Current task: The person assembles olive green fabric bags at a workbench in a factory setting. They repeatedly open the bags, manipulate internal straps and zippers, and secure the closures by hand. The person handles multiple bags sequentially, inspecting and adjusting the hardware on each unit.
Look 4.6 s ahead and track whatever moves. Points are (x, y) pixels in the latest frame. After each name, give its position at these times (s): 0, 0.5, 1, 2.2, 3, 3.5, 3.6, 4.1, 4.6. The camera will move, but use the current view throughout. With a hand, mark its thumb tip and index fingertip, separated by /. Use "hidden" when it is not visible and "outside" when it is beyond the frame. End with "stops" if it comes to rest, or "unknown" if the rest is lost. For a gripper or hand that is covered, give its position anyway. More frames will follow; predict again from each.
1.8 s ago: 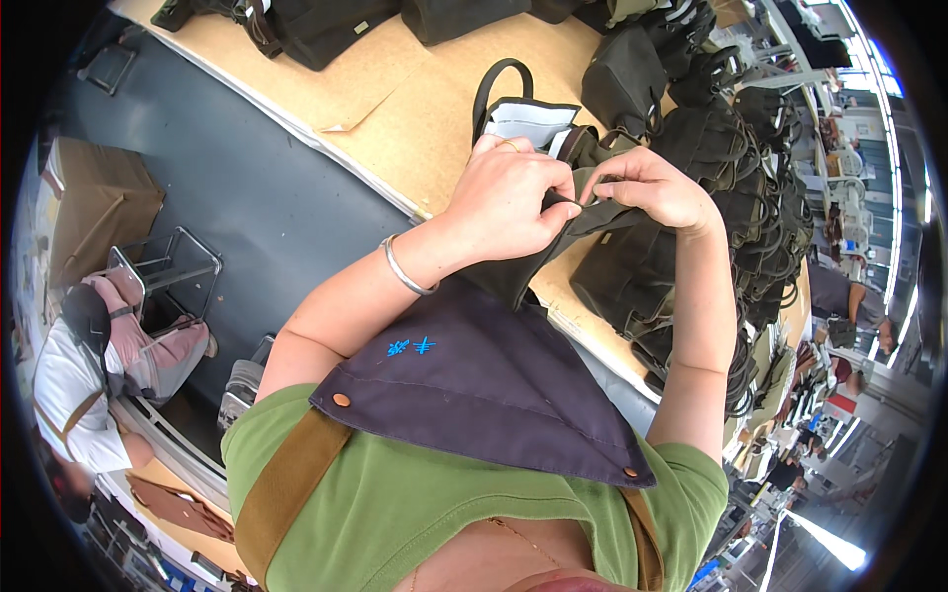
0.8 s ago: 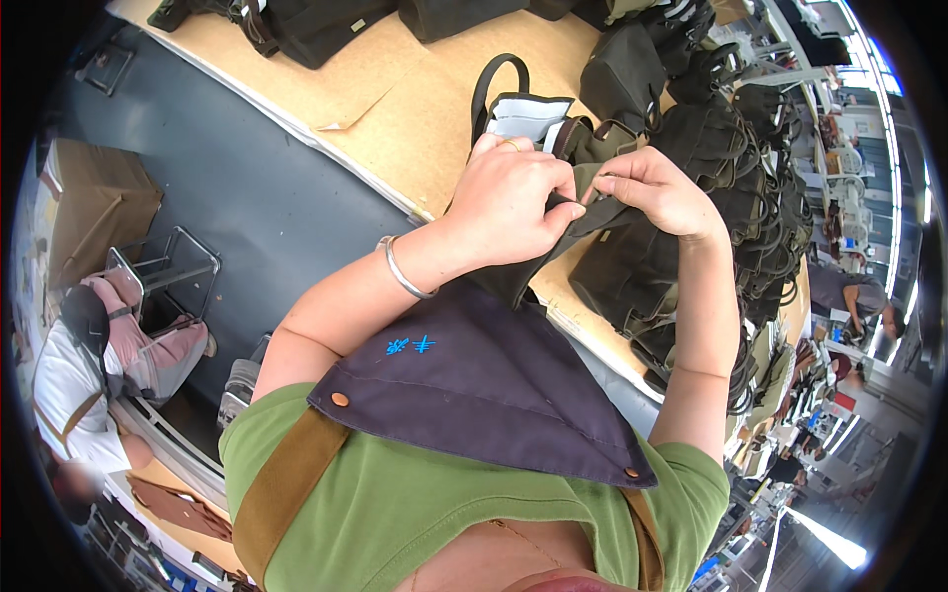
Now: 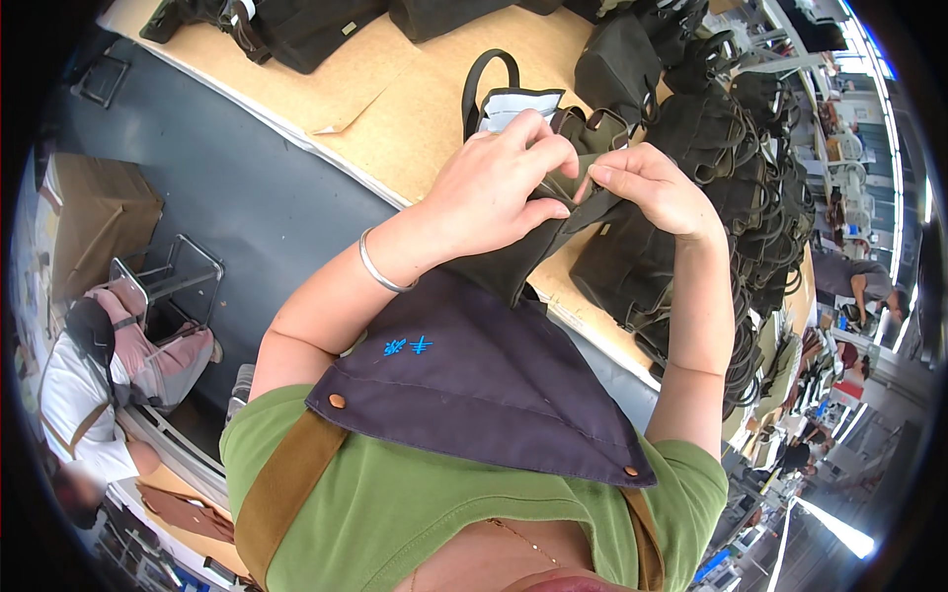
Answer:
dark olive fabric handbag: (533, 200) (526, 189) (516, 189) (526, 180) (523, 177) (515, 177) stops
left hand: (561, 209)/(561, 174) (549, 195)/(547, 186) (549, 185)/(543, 171) (564, 172)/(547, 170) (565, 172)/(547, 174) (563, 195)/(558, 165) stops
right hand: (592, 175)/(580, 196) (576, 159)/(572, 176) (569, 159)/(565, 163) (588, 162)/(580, 155) (584, 166)/(575, 156) (575, 168)/(572, 157) (577, 168)/(573, 157) (579, 167)/(578, 161) (581, 173)/(582, 164)

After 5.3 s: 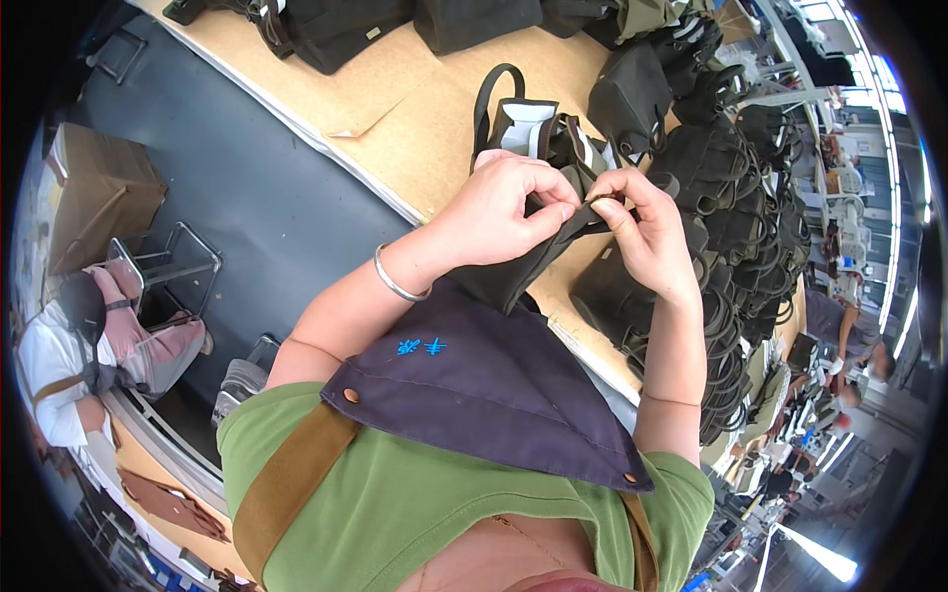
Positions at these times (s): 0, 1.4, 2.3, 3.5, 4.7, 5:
dark olive fabric handbag: (530, 204) (535, 213) (535, 204) (550, 182) stops
left hand: (562, 209)/(562, 210) (575, 238)/(564, 224) (590, 220)/(578, 210) (519, 220)/(531, 209) (476, 227)/(492, 231) (473, 225)/(482, 222)
right hand: (594, 203)/(597, 196) (590, 210)/(589, 206) (602, 203)/(597, 188) (592, 255)/(597, 243) (528, 231)/(527, 223) (518, 228)/(516, 224)

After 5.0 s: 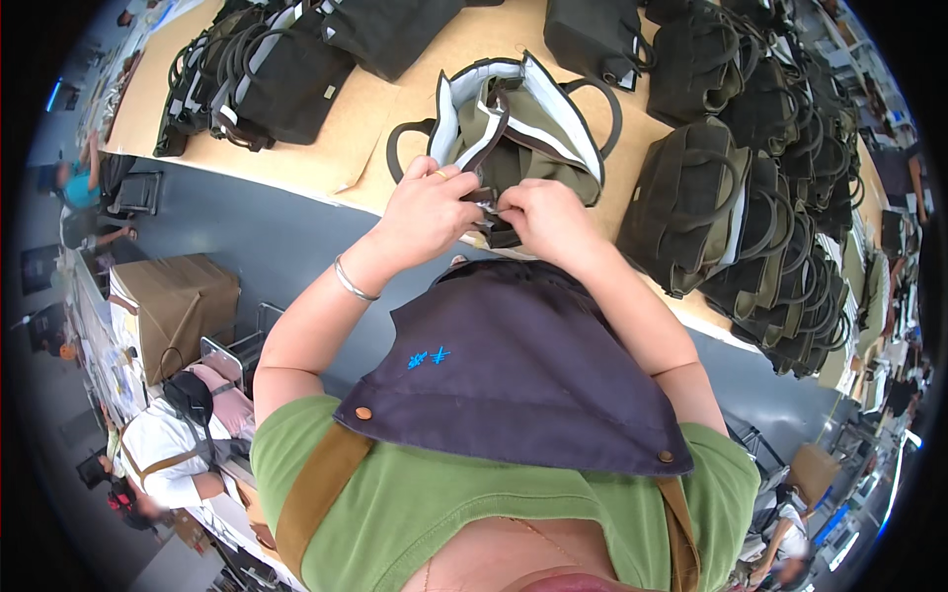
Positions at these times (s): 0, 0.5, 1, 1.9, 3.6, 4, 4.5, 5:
dark olive fabric handbag: (515, 148) (533, 189) (525, 187) (525, 185) (544, 190) (546, 195) stops
left hand: (466, 224)/(472, 218) (512, 178)/(508, 160) (503, 181)/(492, 158) (501, 181)/(495, 163) (550, 163)/(531, 156) (539, 162)/(548, 157) (536, 172)/(543, 168) (543, 182)/(550, 178)
right hand: (512, 209)/(510, 205) (554, 175)/(540, 167) (549, 179)/(533, 172) (532, 193)/(539, 187) (576, 181)/(581, 181) (560, 195)/(572, 185) (549, 211)/(563, 203) (550, 212)/(566, 213)

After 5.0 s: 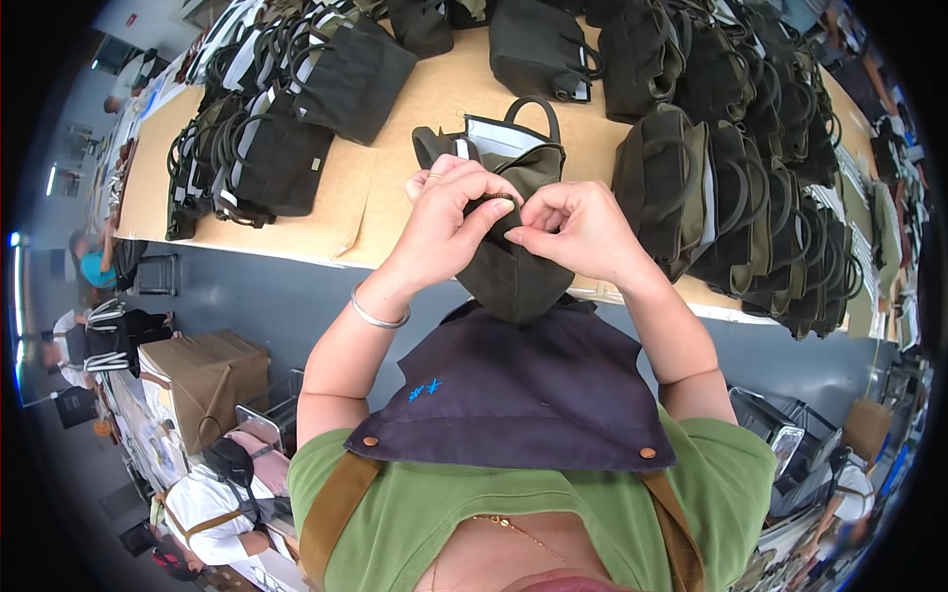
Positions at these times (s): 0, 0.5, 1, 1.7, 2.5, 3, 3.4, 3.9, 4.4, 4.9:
dark olive fabric handbag: (511, 226) (509, 228) (506, 229) (500, 225) (501, 224) (491, 226) (505, 223) (492, 222) stops
left hand: (502, 211)/(507, 205) (524, 186)/(524, 171) (551, 195)/(547, 184) (527, 213)/(520, 203) (523, 214)/(515, 200) (526, 257)/(525, 246) (494, 234)/(487, 220) (471, 245)/(461, 229) (475, 232)/(469, 212) (468, 234)/(460, 218)
right hand: (515, 237)/(530, 234) (540, 210)/(552, 209) (576, 184)/(575, 201) (541, 174)/(546, 193) (540, 199)/(553, 209) (524, 167)/(538, 178) (520, 199)/(523, 209) (511, 210)/(507, 221) (505, 193)/(506, 205) (504, 217)/(499, 213)

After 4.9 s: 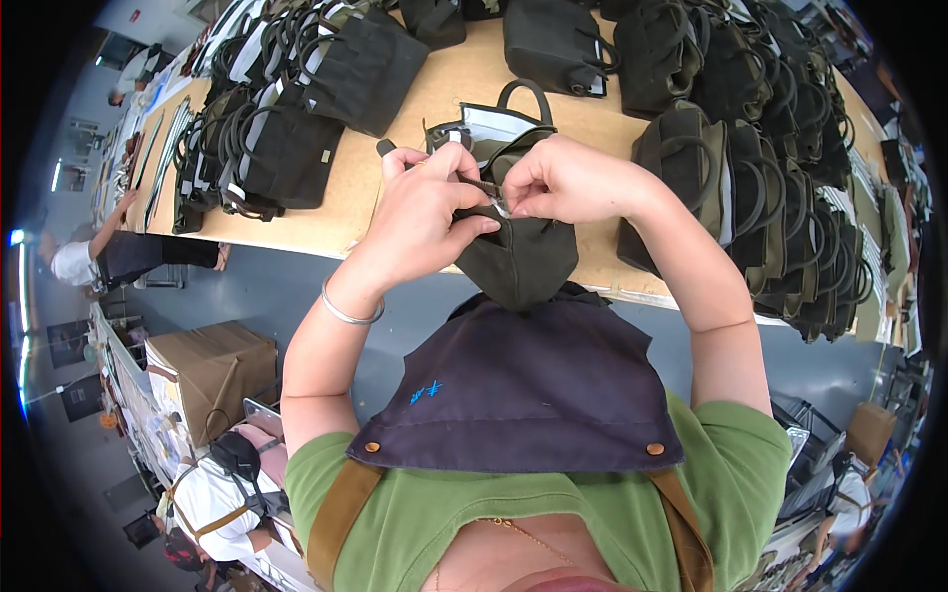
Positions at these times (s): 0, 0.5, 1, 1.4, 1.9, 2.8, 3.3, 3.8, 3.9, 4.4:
left hand: (486, 231)/(477, 213) (489, 230)/(474, 216) (495, 232)/(478, 214) (499, 233)/(485, 216) (516, 206)/(504, 200) (520, 200)/(506, 196) (517, 195)/(516, 191) (503, 200)/(509, 196) (505, 201)/(511, 196) (513, 196)/(515, 197)
right hand: (522, 214)/(518, 209) (526, 215)/(515, 212) (533, 219)/(520, 216) (535, 227)/(530, 224) (542, 212)/(546, 214) (551, 202)/(538, 198) (542, 210)/(539, 206) (520, 225)/(529, 215) (522, 223)/(531, 215) (540, 235)/(545, 194)

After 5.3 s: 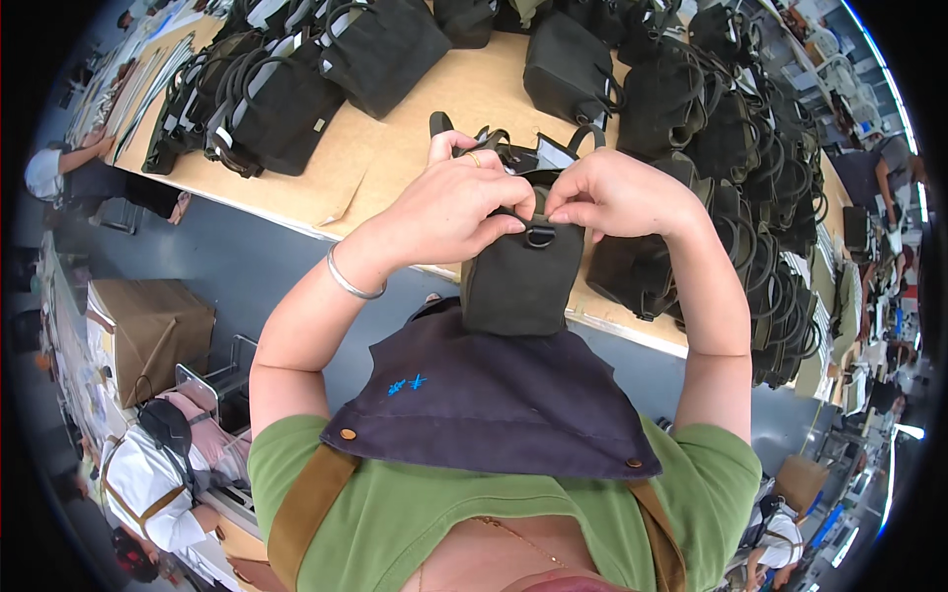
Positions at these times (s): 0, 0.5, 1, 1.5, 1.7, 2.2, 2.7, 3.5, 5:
dark olive fabric handbag: (521, 240) (521, 238) (521, 235) (517, 189) (503, 183) (502, 177) (486, 189) (493, 191) (496, 187)
left hand: (510, 228)/(514, 216) (505, 213)/(507, 210) (516, 212)/(513, 213) (493, 253)/(501, 241) (463, 210)/(451, 181) (476, 182)/(465, 129) (417, 189)/(419, 187) (485, 252)/(499, 241) (467, 200)/(480, 176)
right hand: (561, 214)/(550, 211) (557, 213)/(548, 209) (533, 215)/(539, 211) (538, 252)/(541, 247) (587, 204)/(602, 177) (543, 188)/(534, 189) (582, 175)/(564, 169) (541, 212)/(547, 199) (526, 217)/(530, 214)

